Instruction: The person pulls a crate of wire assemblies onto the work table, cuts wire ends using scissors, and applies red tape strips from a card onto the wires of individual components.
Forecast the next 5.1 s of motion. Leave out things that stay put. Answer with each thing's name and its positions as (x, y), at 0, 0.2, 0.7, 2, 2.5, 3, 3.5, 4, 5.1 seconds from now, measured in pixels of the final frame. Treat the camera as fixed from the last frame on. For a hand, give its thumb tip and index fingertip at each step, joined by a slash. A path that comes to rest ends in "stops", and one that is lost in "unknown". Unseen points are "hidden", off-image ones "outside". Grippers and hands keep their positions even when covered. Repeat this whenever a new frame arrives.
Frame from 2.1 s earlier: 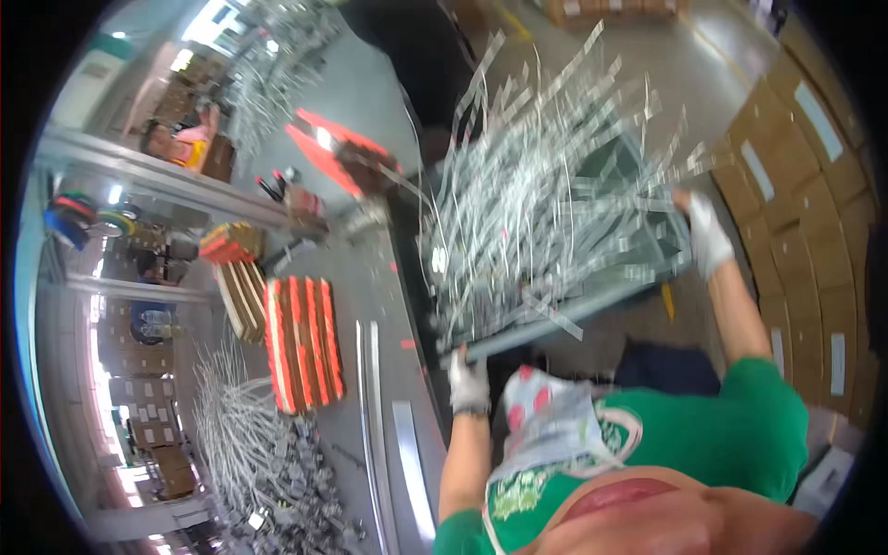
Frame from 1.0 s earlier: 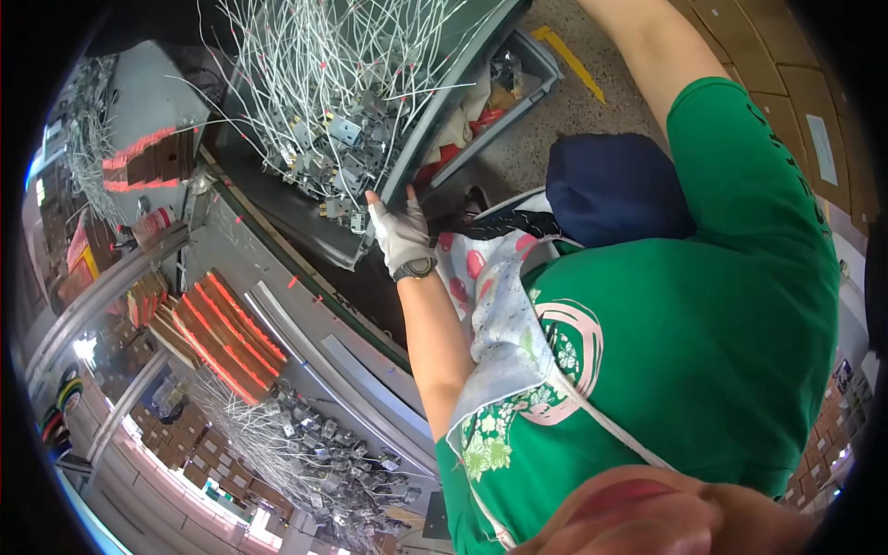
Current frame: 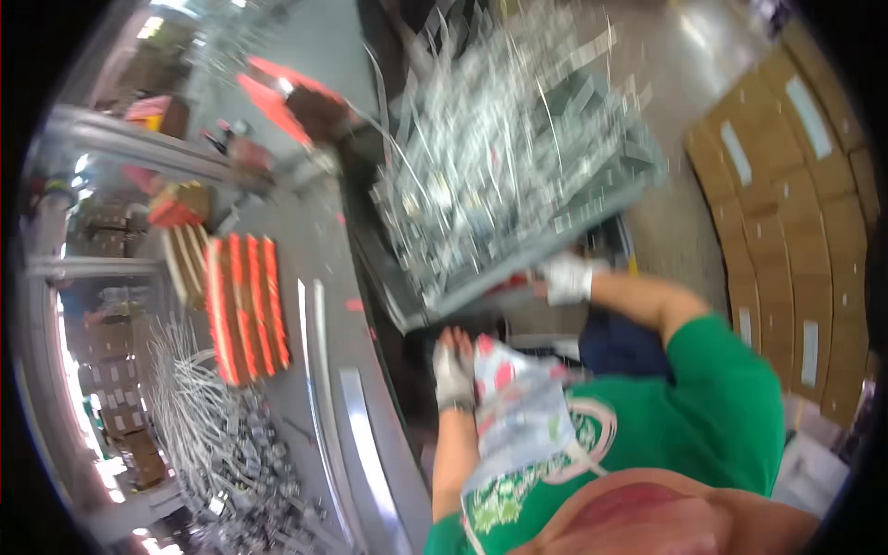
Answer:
gray plastic crate of wire assemblies: (499, 180) (499, 180) (497, 188) (538, 179) (537, 164) (543, 167) (542, 164) (545, 162) (542, 126)
cream white cloth: (533, 256) (533, 256) (533, 256) (533, 256) (533, 256) (533, 256) (529, 252) (561, 247) (530, 276)
left hand: (445, 335)/(447, 329) (445, 331)/(433, 326) (416, 304)/(421, 303) (436, 230)/(434, 216) (423, 198)/(421, 191) (433, 206)/(422, 201) (476, 267)/(447, 258) (562, 278)/(540, 263) (504, 249)/(486, 242)
right hand: (541, 291)/(526, 273) (562, 303)/(554, 284) (616, 216)/(597, 178) (662, 224)/(658, 209) (646, 184)/(640, 167) (645, 188)/(637, 171) (636, 194)/(627, 171) (641, 199)/(633, 171) (549, 269)/(529, 252)

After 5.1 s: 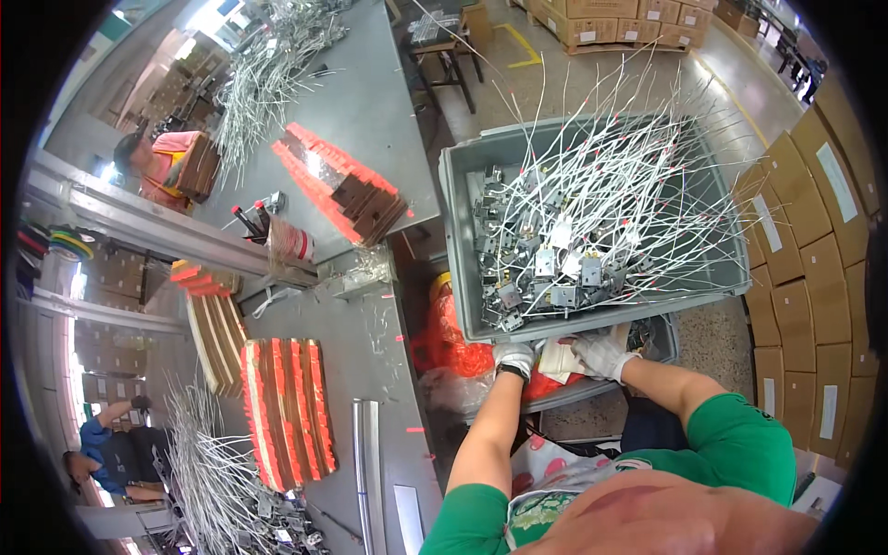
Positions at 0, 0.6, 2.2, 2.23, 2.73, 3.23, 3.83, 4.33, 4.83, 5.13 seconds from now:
gray plastic crate of wire assemblies: (594, 229) (594, 229) (556, 265) (556, 273) (558, 306) (558, 323) (565, 313) (559, 318) (561, 335) (561, 335)
scissors with red and yellow handles: hidden (517, 371) (472, 466) (472, 467) (470, 481) (471, 471) (475, 476) (473, 479) (569, 477) (626, 420)
cream white cloth: (562, 359) (578, 341) hidden hidden hidden hidden hidden hidden hidden hidden
left hand: (540, 341)/(521, 331) (500, 391)/(489, 387) (457, 455)/(447, 455) (457, 456)/(447, 455) (463, 466)/(455, 459) (453, 464)/(446, 464) (457, 462)/(448, 464) (451, 474)/(446, 475) (551, 466)/(538, 453) (516, 425)/(506, 412)
right hand: (586, 362)/(567, 345) (584, 354)/(571, 339) (539, 368)/(536, 360) (535, 376)/(533, 368) (498, 408)/(502, 401) (497, 413)/(495, 408) (495, 423)/(496, 414) (492, 437)/(485, 422) (582, 486)/(536, 452) (621, 426)/(599, 408)

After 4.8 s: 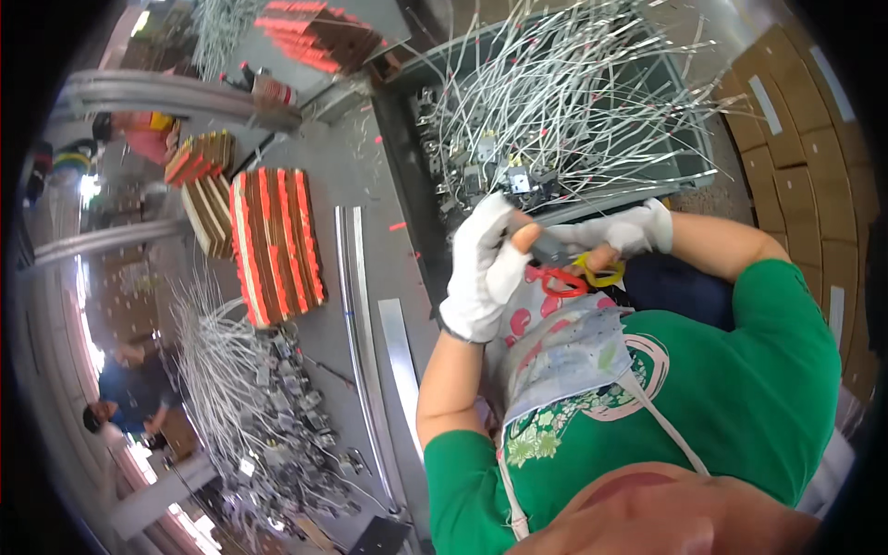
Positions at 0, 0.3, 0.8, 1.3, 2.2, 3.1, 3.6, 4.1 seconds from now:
gray plastic crate of wire assemblies: (544, 125) (544, 125) (546, 141) (542, 152) (539, 129) (541, 145) (535, 147) (545, 134)
scissors with red and yellow handles: (566, 264) (624, 226) (632, 179) (630, 202) (655, 191) (636, 200) (636, 198) (634, 211)
left hand: (541, 234)/(527, 228) (509, 231)/(498, 225) (467, 238)/(466, 235) (457, 238)/(456, 237) (471, 260)/(456, 260) (467, 234)/(454, 242) (459, 237)/(452, 244) (471, 249)/(455, 252)
right hand: (582, 277)/(529, 248) (618, 226)/(595, 216) (643, 193)/(621, 155) (638, 210)/(620, 177) (665, 202)/(637, 168) (647, 202)/(635, 183) (643, 205)/(634, 185) (646, 219)/(640, 201)

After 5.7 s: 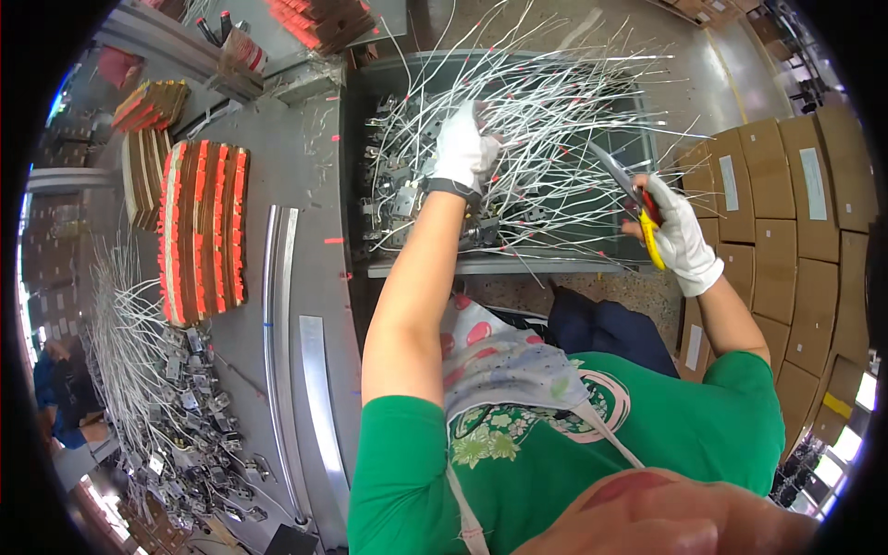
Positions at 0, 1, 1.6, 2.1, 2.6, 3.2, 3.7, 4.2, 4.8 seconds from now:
scissors with red and yellow handles: (637, 201) (644, 165) (642, 166) (637, 165) (640, 165) (645, 167) (592, 258) (600, 227) (587, 220)
left hand: (496, 137)/(479, 111) (519, 181)/(526, 175) (519, 181)/(525, 176) (522, 182)/(526, 177) (521, 180)/(524, 176) (479, 172)/(471, 140) (490, 203)/(484, 193) (490, 224)/(489, 218) (490, 228)/(491, 225)
right hand: (624, 231)/(633, 187) (655, 192)/(646, 145) (650, 183)/(645, 154) (646, 193)/(642, 156) (648, 198)/(645, 153) (632, 215)/(636, 154) (596, 309)/(591, 239) (605, 270)/(601, 204) (593, 249)/(592, 202)

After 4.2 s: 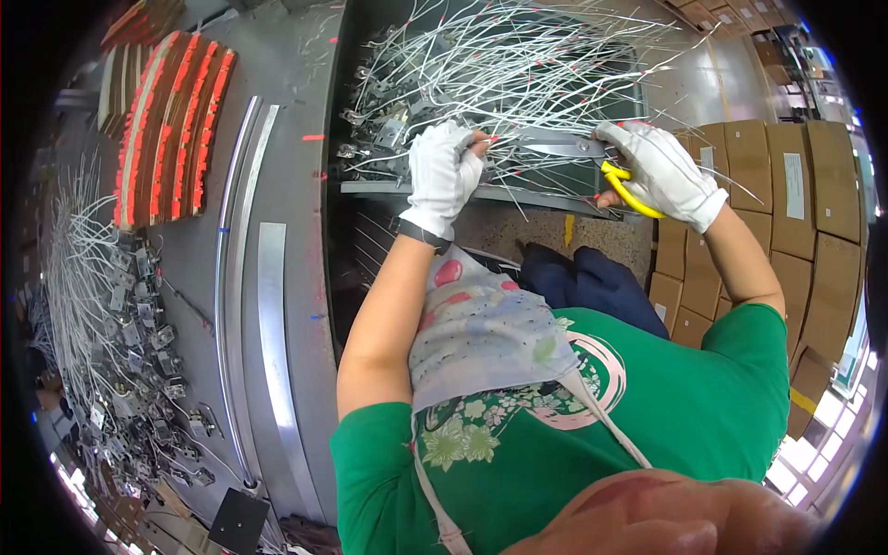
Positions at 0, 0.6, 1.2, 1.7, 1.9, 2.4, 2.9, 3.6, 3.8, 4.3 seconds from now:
scissors with red and yellow handles: (599, 157) (585, 151) (604, 155) (589, 164) (588, 165) (584, 166) (582, 160) stops
white wire assembly with red tape: (490, 140) (488, 143) (495, 155) (494, 158) (494, 160) (491, 164) stops
left hand: (482, 147)/(482, 140) (482, 150)/(483, 147) (487, 162)/(488, 155) (486, 169)/(489, 162) (478, 170)/(489, 162) (480, 176)/(485, 169) stops
right hand: (600, 201)/(602, 135) (589, 181)/(592, 135) (612, 190)/(609, 135) (595, 193)/(599, 149) (594, 200)/(598, 154) (586, 198)/(587, 150) (586, 194)/(591, 154) (589, 184)/(579, 142) (589, 183)/(578, 139) (589, 197)/(583, 139)

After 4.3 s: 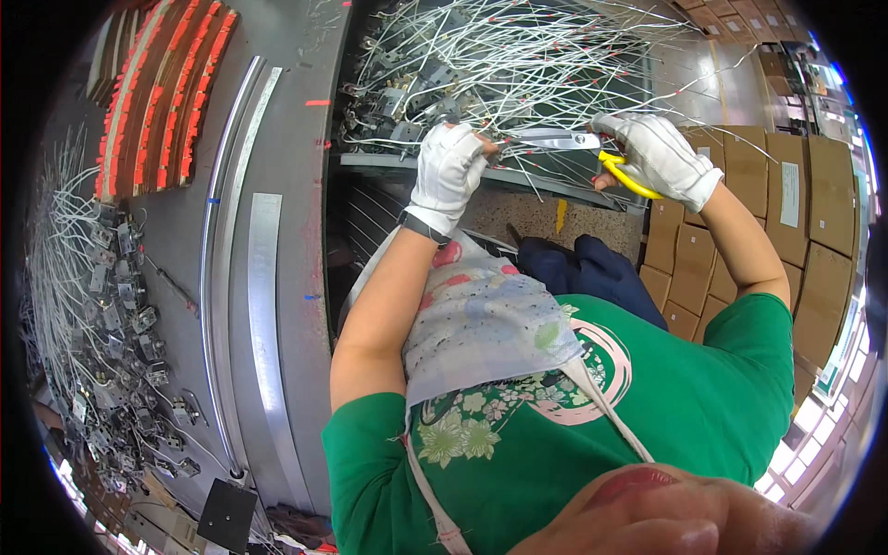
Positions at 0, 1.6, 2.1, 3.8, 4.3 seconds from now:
scissors with red and yellow handles: (594, 146) (587, 148) (588, 145) (582, 206) (599, 193)
left hand: (485, 156)/(491, 151) (482, 161)/(489, 155) (485, 161)/(487, 156) (524, 108)/(541, 101) (522, 104)/(535, 52)
right hand: (599, 185)/(598, 128) (591, 182)/(595, 141) (595, 178)/(591, 131) (573, 235)/(576, 197) (585, 239)/(587, 177)

